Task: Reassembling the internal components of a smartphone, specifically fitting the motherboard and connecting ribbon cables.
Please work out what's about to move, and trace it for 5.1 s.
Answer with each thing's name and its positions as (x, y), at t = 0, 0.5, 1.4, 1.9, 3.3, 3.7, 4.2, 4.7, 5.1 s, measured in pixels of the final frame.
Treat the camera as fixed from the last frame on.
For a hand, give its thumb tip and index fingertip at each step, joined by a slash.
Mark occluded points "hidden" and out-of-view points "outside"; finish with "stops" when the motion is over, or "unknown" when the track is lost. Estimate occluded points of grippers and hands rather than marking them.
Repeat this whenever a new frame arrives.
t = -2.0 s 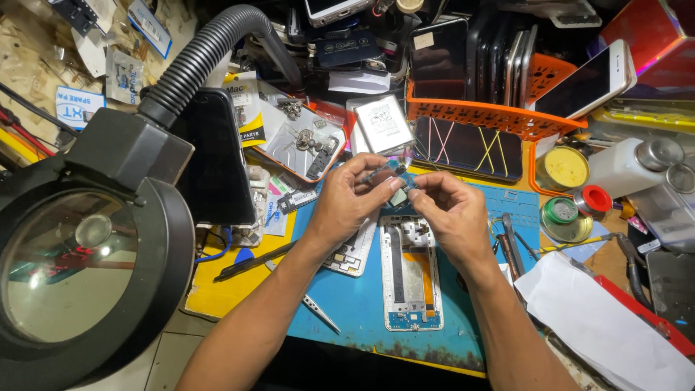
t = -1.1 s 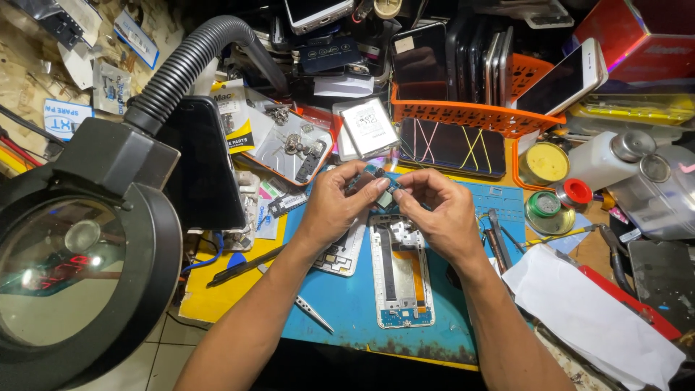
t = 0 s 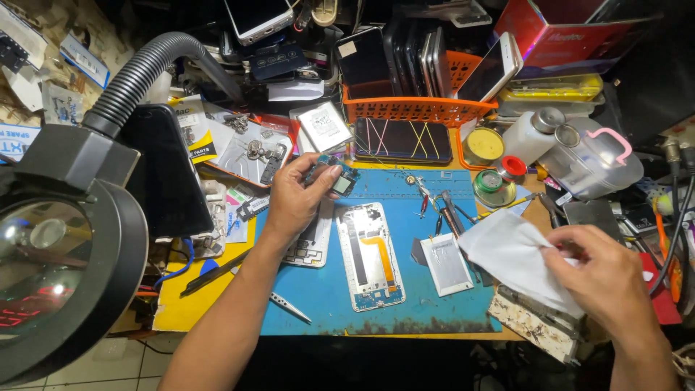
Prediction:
blue phone motherboard: (337, 176) (339, 177) (343, 179) (343, 182) (363, 193) (365, 192) (375, 186) (391, 162) (395, 160)
white paper sheet: (521, 258) (567, 245) outside outside hidden hidden hidden hidden hidden
white phone chassis with orange ribbon cable: (369, 256) (369, 256) (369, 256) (369, 256) (369, 256) (369, 256) (377, 258) (380, 231) (376, 231)
left hand: (338, 170)/(341, 164) (341, 172)/(344, 167) (343, 175)/(346, 165) (342, 173)/(347, 171) (343, 291)/(331, 257) (349, 271)/(340, 244) (370, 244)/(342, 210) (372, 206)/(377, 172) (376, 192)/(377, 175)
right hand: (549, 255)/(547, 244) (631, 252)/(611, 235) outside outside (379, 194)/(375, 182) (384, 193)/(380, 181) (391, 189)/(390, 178) (410, 171)/(408, 158) (414, 170)/(414, 156)

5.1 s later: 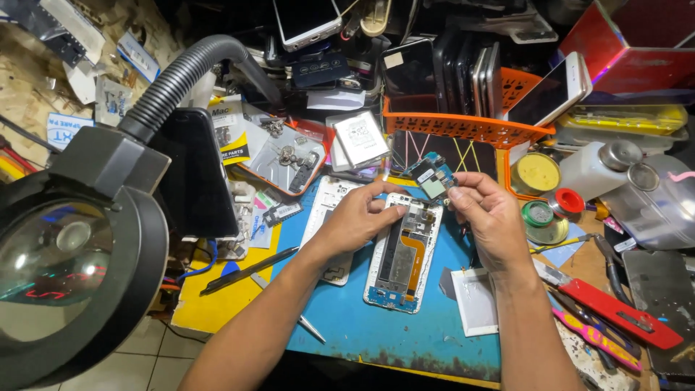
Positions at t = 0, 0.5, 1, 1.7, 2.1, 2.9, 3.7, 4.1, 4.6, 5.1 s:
blue phone motherboard: (432, 179) (449, 167) (423, 181) (414, 190) (405, 201) (299, 255) (328, 252) (340, 250) (352, 252) (360, 249)
white phone chassis with orange ribbon cable: (404, 253) (400, 240) (404, 271) stops
left hand: (408, 213)/(411, 193) (393, 193)/(398, 185) (404, 238)/(392, 210) (371, 203)/(381, 199) (380, 193)/(387, 192) (274, 256)/(283, 253) (310, 254)/(316, 249) (323, 251)/(329, 246) (338, 253)/(340, 247) (347, 251)/(349, 247)
right hand: (452, 192)/(453, 177) (466, 183)/(469, 169) (443, 196)/(446, 177) (436, 200)/(437, 183) (434, 206)/(428, 188) (348, 257)/(344, 252) (377, 227)/(379, 227) (437, 195)/(445, 172) (431, 208)/(428, 198) (403, 229)/(399, 218)

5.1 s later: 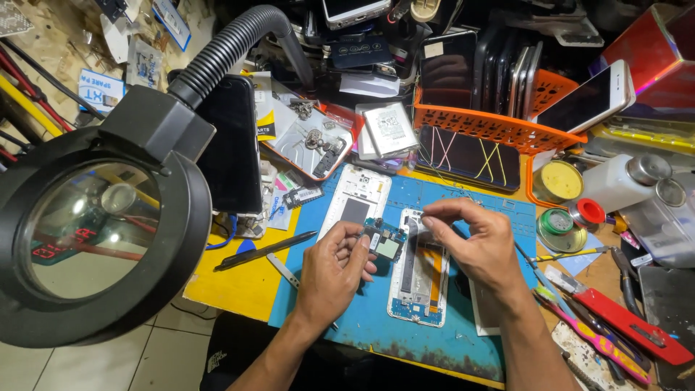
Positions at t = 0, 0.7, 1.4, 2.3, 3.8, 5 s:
blue phone motherboard: (382, 241) (391, 240) (390, 241) (394, 240) (419, 255) (466, 180)
left hand: (369, 241)/(370, 237) (384, 243)/(383, 237) (382, 243)/(382, 240) (382, 250)/(386, 235) (397, 241)/(405, 233) (455, 273)/(405, 225)
right hand: (428, 225)/(425, 213) (406, 235)/(406, 226) (411, 230)/(411, 228) (413, 235)/(406, 228) (425, 233)/(415, 217) (480, 191)/(489, 182)

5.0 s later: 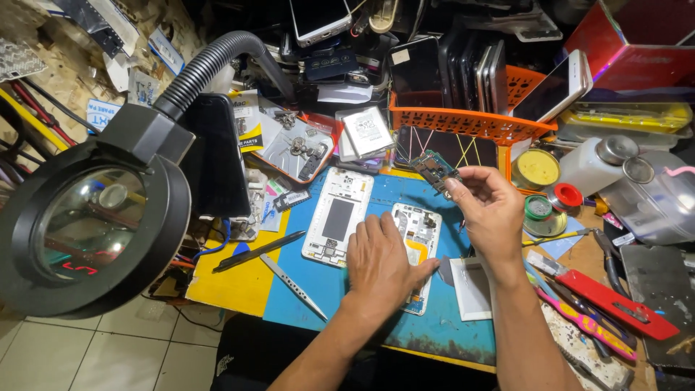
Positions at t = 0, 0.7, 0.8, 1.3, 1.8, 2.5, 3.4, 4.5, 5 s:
blue phone motherboard: (437, 172) (426, 183) (433, 178) (428, 178) (393, 214) (380, 244) (370, 245) (297, 216) (345, 231)
silver perforated tweezers: (295, 288) (295, 288) (295, 288) (295, 288) (295, 288) (295, 288) (295, 288) (333, 290) (412, 267)
left hand: (435, 260)/(386, 219) (419, 240)/(390, 224) (423, 243)/(398, 223) (403, 235)/(388, 221) (403, 210)/(418, 223) (390, 248)/(405, 240) (386, 254)/(397, 245) (319, 222)/(332, 210) (360, 239)/(373, 230)
right hand: (449, 181)/(458, 172) (446, 187)/(449, 174) (453, 185)/(455, 171) (451, 185)/(456, 172) (409, 235)/(403, 233) (436, 260)/(431, 252) (456, 251)/(452, 234) (327, 293)/(333, 292) (427, 258)/(426, 261)

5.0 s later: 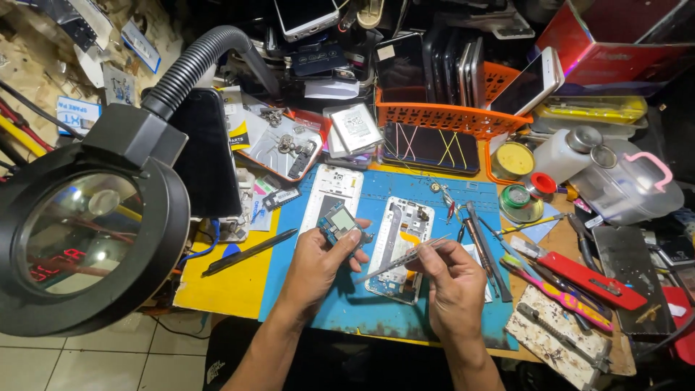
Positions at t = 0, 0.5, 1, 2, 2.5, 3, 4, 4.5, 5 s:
blue phone motherboard: (342, 226) (369, 234) (373, 235) (372, 250) (375, 246) (375, 240) stops
silver perforated tweezers: (406, 258) (453, 267) (467, 266) (433, 280) (429, 281) (425, 278) stops
left hand: (358, 233)/(369, 224) (384, 239)/(396, 231) (387, 242)/(397, 230) (392, 261)/(397, 252) (398, 255)/(402, 248) (400, 251)/(399, 245) (402, 252)/(394, 248) (402, 253)/(391, 247) (404, 256)/(395, 242)
right hand: (423, 249)/(421, 252) (453, 257)/(444, 251) (455, 260)/(454, 252) (423, 284)/(424, 269) (421, 288)/(423, 273) stops

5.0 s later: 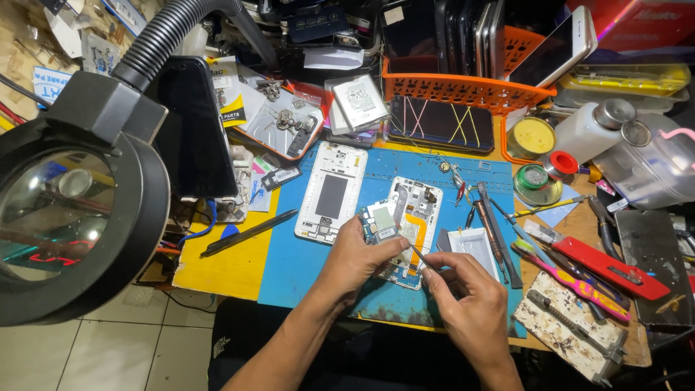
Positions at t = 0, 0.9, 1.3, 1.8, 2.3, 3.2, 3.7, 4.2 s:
silver perforated tweezers: (428, 265) (427, 265) (422, 266) (421, 266) (421, 266) (424, 266) (424, 266) (499, 244)
left hand: (409, 240)/(400, 224) (412, 243)/(402, 220) (410, 239)/(403, 220) (411, 239)/(404, 220) (411, 241)/(404, 220) (412, 244)/(403, 219) (412, 242)/(406, 222) (399, 224)/(408, 227)
right hand: (424, 274)/(425, 257) (426, 275)/(426, 263) (418, 282)/(420, 262) (417, 279)/(418, 261) (418, 278)/(420, 263) (419, 279)/(421, 263) (421, 279)/(422, 263) (491, 246)/(490, 232)

